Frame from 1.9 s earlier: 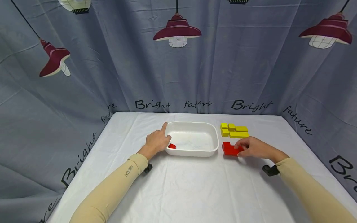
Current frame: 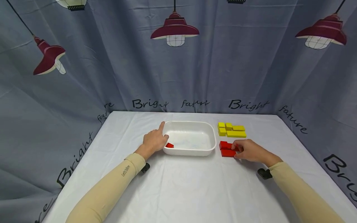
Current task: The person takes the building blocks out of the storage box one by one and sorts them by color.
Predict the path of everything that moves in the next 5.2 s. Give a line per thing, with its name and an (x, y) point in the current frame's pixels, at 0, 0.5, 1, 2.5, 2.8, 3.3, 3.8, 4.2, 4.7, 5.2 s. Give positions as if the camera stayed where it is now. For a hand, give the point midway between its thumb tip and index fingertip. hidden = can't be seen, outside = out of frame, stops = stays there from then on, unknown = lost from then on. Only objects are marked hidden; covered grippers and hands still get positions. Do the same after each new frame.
small red cube block: (170, 146) (170, 146) (170, 146) (170, 146) (170, 146) (170, 146) (170, 146) (169, 146) (171, 146) (177, 143)
right hand: (237, 154) (235, 152) (226, 145) (195, 136) (189, 136) (180, 138) (175, 143) (176, 146) (178, 145) (184, 142)

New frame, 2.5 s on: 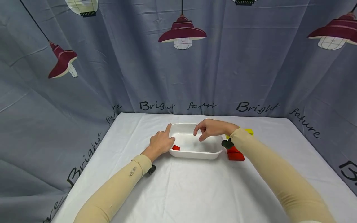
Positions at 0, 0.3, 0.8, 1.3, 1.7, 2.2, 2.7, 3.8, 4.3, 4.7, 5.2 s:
small red cube block: (176, 148) (176, 148) (176, 148) (176, 148) (176, 148) (178, 148) (184, 146) (215, 140) (230, 143) (243, 149) (249, 155)
right hand: (202, 138) (195, 138) (186, 140) (182, 145) (182, 148) (184, 147) (190, 144) (223, 139) (237, 143) (250, 149) (256, 155)

